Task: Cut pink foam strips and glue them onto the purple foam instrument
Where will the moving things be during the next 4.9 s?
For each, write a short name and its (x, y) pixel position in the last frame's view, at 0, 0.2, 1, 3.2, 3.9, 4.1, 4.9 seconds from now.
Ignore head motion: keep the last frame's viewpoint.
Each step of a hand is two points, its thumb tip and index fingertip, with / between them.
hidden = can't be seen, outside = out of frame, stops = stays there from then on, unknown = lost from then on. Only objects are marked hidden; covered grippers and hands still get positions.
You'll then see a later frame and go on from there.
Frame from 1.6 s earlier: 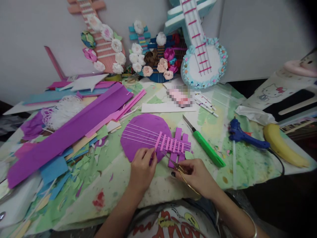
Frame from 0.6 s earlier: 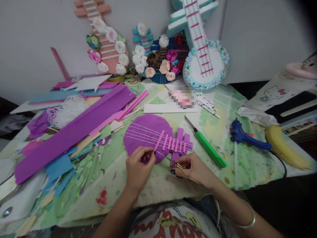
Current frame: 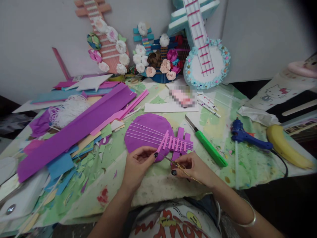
gold scissors: (180, 168) (180, 168) (177, 168) (213, 127) (211, 129) stops
thin pink foam strip: (162, 142) (163, 143) (163, 145) (155, 134) (155, 134) (154, 130) (155, 132)
left hand: (158, 154)/(156, 151) (158, 156)/(156, 152) (157, 155)/(153, 146) (97, 151)/(102, 144) (146, 132)/(145, 128) (151, 129)/(147, 127) (152, 135)/(149, 127)
right hand: (171, 175)/(181, 176) (170, 174)/(180, 176) (169, 175)/(182, 177) (215, 132)/(213, 126) (181, 136)/(180, 137) (156, 134)/(159, 135) (153, 134)/(157, 132)

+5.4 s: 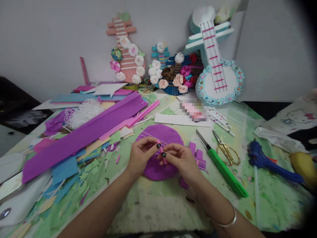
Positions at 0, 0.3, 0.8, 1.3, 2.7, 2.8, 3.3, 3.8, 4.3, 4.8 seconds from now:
thin pink foam strip: (162, 153) (161, 155) (162, 152) (161, 151) (161, 150) (162, 151) (164, 153) (165, 155) (168, 160) (169, 159)
blue hot glue gun: (270, 164) (270, 164) (270, 164) (270, 164) (270, 164) (270, 164) (264, 158) outside (215, 195) (213, 197)
left hand: (159, 145)/(158, 144) (159, 145)/(158, 144) (162, 148)/(159, 144) (160, 146)/(157, 141) (163, 166)/(161, 137) (163, 167)/(162, 138) (164, 171)/(164, 140) (166, 171)/(167, 140) (167, 179)/(170, 143) (168, 179)/(169, 143)
right hand: (162, 155)/(163, 152) (160, 155)/(161, 153) (162, 154)/(163, 153) (163, 160)/(161, 156) (193, 158)/(187, 154) (236, 159)/(231, 153) (267, 167)/(263, 161) (304, 187)/(271, 172) (204, 207)/(202, 216) (201, 208)/(195, 198)

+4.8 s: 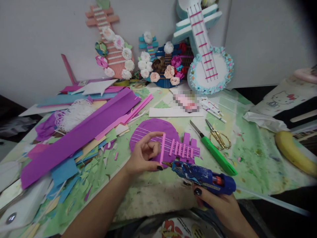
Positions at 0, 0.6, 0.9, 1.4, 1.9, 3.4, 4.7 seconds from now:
thin pink foam strip: (162, 149) (165, 153) (166, 154) stops
blue hot glue gun: (205, 177) (206, 168) (207, 164) (207, 162) (207, 171) (204, 173) (205, 169)
left hand: (163, 168)/(163, 135) (165, 172)/(166, 136) (165, 174)/(168, 138) (166, 176)/(170, 139) (165, 175)/(169, 138) (163, 178)/(170, 140) (162, 176)/(169, 140)
right hand: (194, 188)/(189, 181) (194, 177)/(198, 188) (195, 171)/(199, 187) (197, 166)/(201, 184) (195, 178)/(203, 192) (197, 183)/(199, 193) (198, 180)/(197, 189)

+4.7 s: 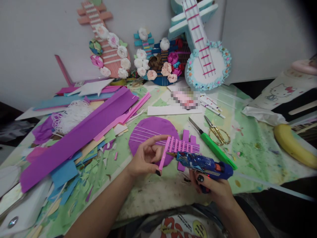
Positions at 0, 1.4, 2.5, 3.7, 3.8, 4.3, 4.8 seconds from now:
thin pink foam strip: (164, 154) (164, 152) (167, 154) (167, 144) stops
blue hot glue gun: (205, 165) (203, 175) (203, 167) (244, 158) stops
left hand: (162, 174)/(168, 138) (162, 175)/(167, 137) (165, 175)/(170, 139) (163, 152)/(168, 136) (162, 152)/(168, 136) (162, 149)/(169, 138) (164, 153)/(170, 136)
right hand: (198, 177)/(198, 185) (196, 188)/(196, 186) (195, 178)/(194, 183) (235, 163)/(226, 168) stops

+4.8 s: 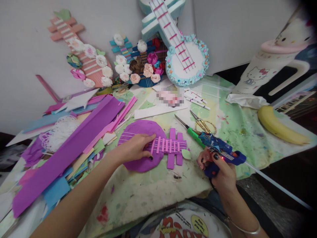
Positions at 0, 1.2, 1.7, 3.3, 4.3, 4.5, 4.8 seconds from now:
thin pink foam strip: (153, 146) (154, 144) (154, 144) (138, 105) (136, 112) stops
blue hot glue gun: (222, 148) (222, 148) (222, 148) (228, 122) (232, 125) stops
purple foam instrument: (147, 145) (147, 145) (147, 145) (144, 115) (145, 123) stops
left hand: (151, 154)/(157, 136) (150, 148)/(153, 136) (152, 150)/(159, 139) (129, 134)/(126, 126) (122, 131)/(112, 120) (129, 126)/(124, 113) (131, 124)/(131, 114)
right hand: (213, 155)/(208, 160) (213, 155)/(208, 160) (213, 155)/(207, 160) (244, 124)/(237, 120) (156, 110)/(154, 104) (155, 111)/(154, 102) (156, 114)/(146, 110)

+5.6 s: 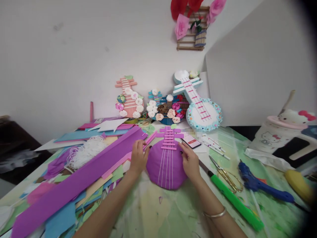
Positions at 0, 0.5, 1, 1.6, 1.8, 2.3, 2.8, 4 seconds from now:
thin pink foam strip: (168, 148) (167, 150) (161, 140) (161, 141) hidden hidden hidden hidden
purple foam instrument: (167, 160) (166, 160) (161, 148) (166, 141) stops
folded pink sheet: (148, 142) (144, 143) (122, 137) (150, 169) (156, 176) (162, 188) (163, 176) (169, 177)
left hand: (148, 146)/(149, 144) (141, 147)/(139, 148) (120, 145)/(117, 141) (157, 182)/(155, 172) (165, 189)/(162, 180) (169, 207)/(167, 192) (153, 186)/(151, 179) (158, 197)/(156, 190)
right hand: (185, 155)/(177, 143) (179, 154)/(178, 145) (175, 149)/(175, 140) (150, 176)/(154, 158) (163, 179)/(162, 168) (159, 191)/(160, 175) (171, 176)/(170, 170) unknown

